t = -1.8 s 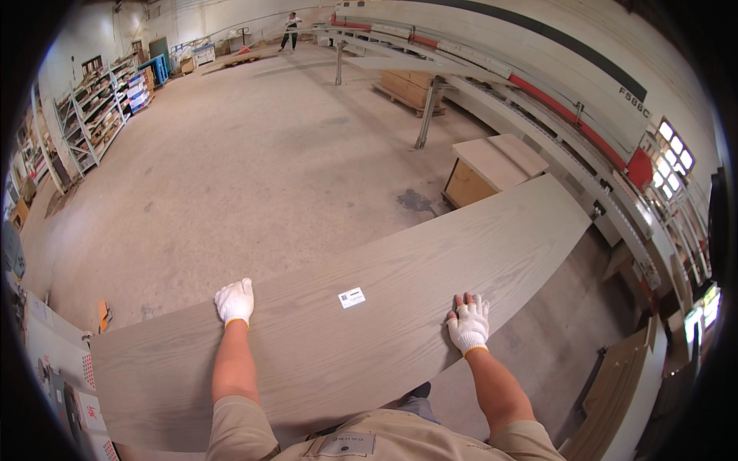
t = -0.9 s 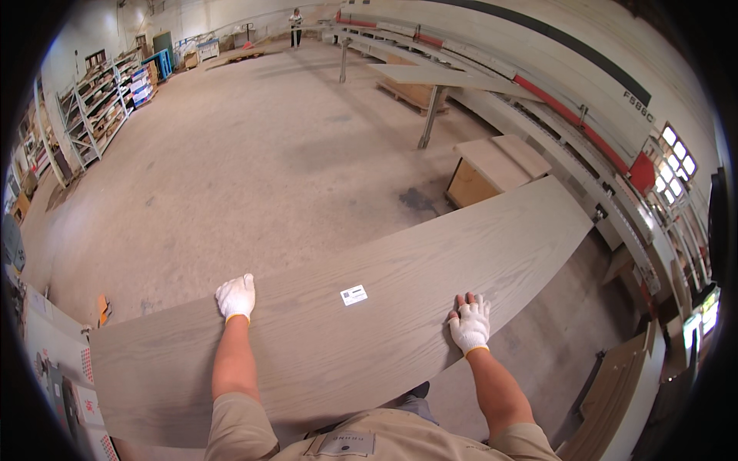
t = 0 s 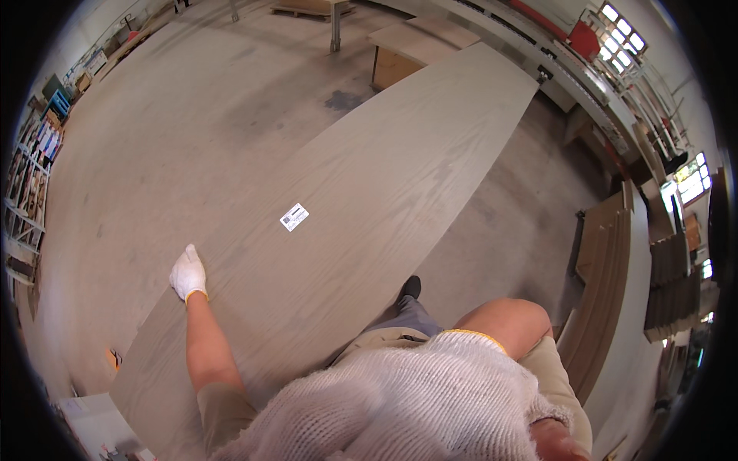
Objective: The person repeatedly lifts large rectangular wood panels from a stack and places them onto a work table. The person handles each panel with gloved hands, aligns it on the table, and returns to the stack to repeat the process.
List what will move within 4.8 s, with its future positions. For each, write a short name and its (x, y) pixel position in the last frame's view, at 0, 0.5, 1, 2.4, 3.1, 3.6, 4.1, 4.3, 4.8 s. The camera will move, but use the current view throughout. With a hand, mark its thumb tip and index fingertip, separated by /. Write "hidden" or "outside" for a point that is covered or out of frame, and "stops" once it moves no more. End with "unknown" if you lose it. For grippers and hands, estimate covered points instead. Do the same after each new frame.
long grey wood-grain panel: (386, 3) (386, 3) (386, 3) (386, 3) (577, 56) (608, 57) (560, 64) (547, 69) (424, 138)
left hand: (188, 245)/(190, 259) (189, 246)/(191, 260) (192, 248)/(194, 262) (182, 254)/(180, 261) (496, 152)/(491, 153) (548, 140)/(540, 146) (461, 104)/(458, 100) (390, 125)/(388, 120) (213, 293)/(218, 303)

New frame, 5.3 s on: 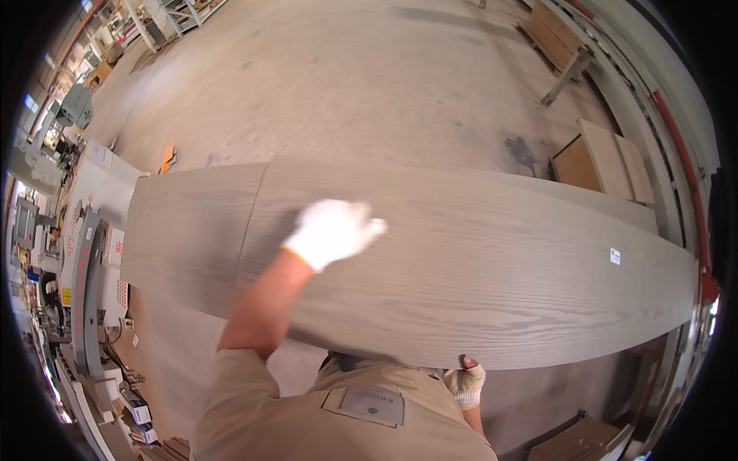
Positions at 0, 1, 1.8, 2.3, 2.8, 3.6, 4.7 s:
long grey wood-grain panel: (484, 265) (588, 290) (477, 268) (451, 260) (417, 252) (424, 251) (413, 247)
left hand: (382, 223)/(354, 224) (568, 197)/(545, 194) (400, 139)/(369, 149) (368, 127)/(341, 137) (340, 128)/(320, 134) (360, 145)/(341, 159) (359, 154)/(343, 170)
right hand: (464, 358)/(464, 355) (621, 332)/(613, 330) (529, 329)/(523, 331) (511, 319)/(507, 320) (477, 326)/(473, 322) (500, 287)/(518, 275) (501, 295)/(522, 281)

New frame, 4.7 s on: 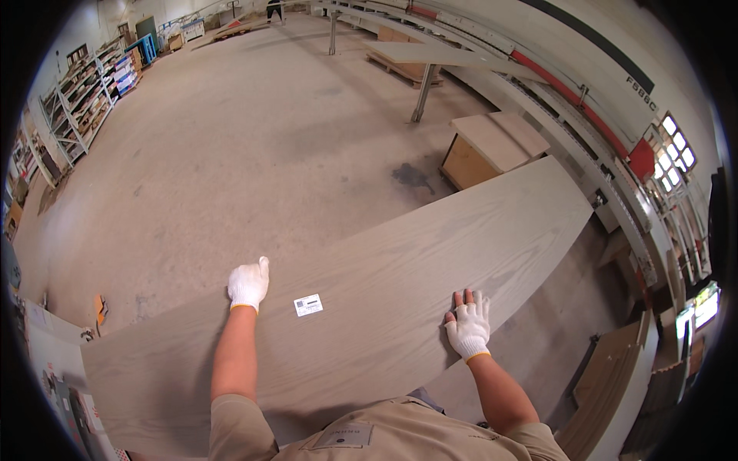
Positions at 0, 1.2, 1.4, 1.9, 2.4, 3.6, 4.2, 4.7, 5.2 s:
long grey wood-grain panel: (444, 55) (444, 55) (444, 55) (444, 55) (444, 55) (623, 216) (639, 237) (596, 227) (504, 261)
left hand: (264, 259)/(257, 279) (262, 255)/(256, 272) (256, 257)/(249, 268) (404, 204)/(400, 197) (481, 169)/(466, 176) (553, 232)/(551, 236) (579, 281)/(573, 284) (492, 213)/(494, 213) (284, 254)/(290, 253)
right hand: (449, 315)/(460, 294) (447, 312)/(456, 291) (441, 315)/(450, 294) (497, 291)/(496, 278) (482, 301)/(483, 284) (593, 282)/(588, 283) (610, 321)/(603, 323) (560, 285)/(557, 281) (519, 310)/(516, 308)

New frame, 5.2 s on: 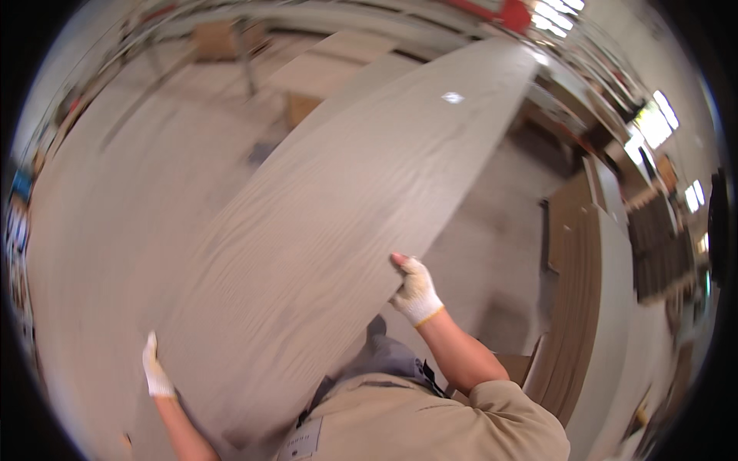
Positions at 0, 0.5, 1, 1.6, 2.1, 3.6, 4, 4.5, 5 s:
long grey wood-grain panel: (334, 219) (290, 325) (361, 232) (384, 217) (319, 277) (247, 383) (213, 423) (197, 407) (196, 397)
left hand: (151, 329)/(162, 321) (145, 384)/(149, 405) (270, 219)/(254, 213) (294, 181)/(283, 203) (192, 274)/(191, 295) (152, 370)/(154, 368) (148, 367)/(154, 369) (154, 366)/(143, 364) (253, 409)/(234, 408)
right hand: (401, 253)/(399, 251) (350, 365)/(347, 356) (437, 258)/(426, 262) (479, 163)/(472, 169) (417, 238)/(414, 238) (334, 335)/(332, 313) (300, 307)/(287, 288) (290, 299)/(277, 280) (287, 321)/(264, 309)

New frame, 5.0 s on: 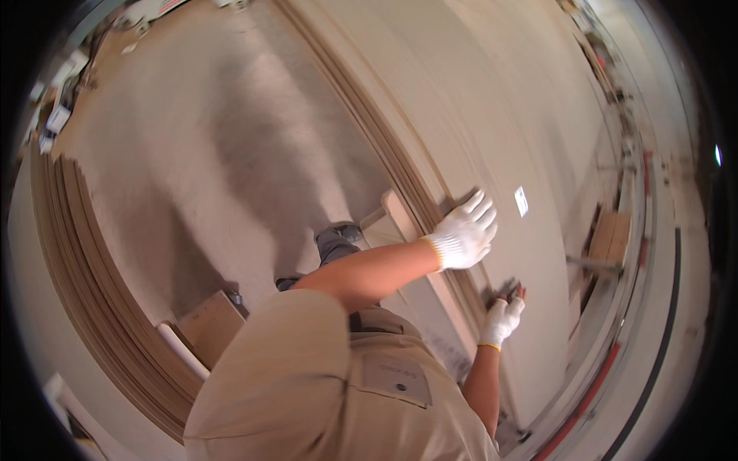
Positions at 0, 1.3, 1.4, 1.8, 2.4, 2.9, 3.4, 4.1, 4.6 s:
long grey wood-grain panel: (484, 167) (477, 202) stops
long grey wood-grain panel: hidden (631, 335) (631, 335) (631, 335) (631, 335) (631, 335) (631, 335) (631, 335) (558, 434)
left hand: (485, 249)/(490, 227) (451, 273)/(449, 272) (459, 266)/(458, 267) (469, 182)/(481, 170) (468, 191)/(478, 175) (467, 193)/(479, 177) (493, 227)/(504, 223) (552, 360)/(543, 351) (529, 406)/(524, 403)
right hand: (503, 301)/(518, 288) (353, 348)/(350, 346) (358, 338)/(354, 336) (392, 321)/(390, 316) (373, 325)/(370, 321) (380, 318)/(377, 315) (396, 323)/(393, 320) (398, 378)/(394, 373) (360, 373)/(354, 367)

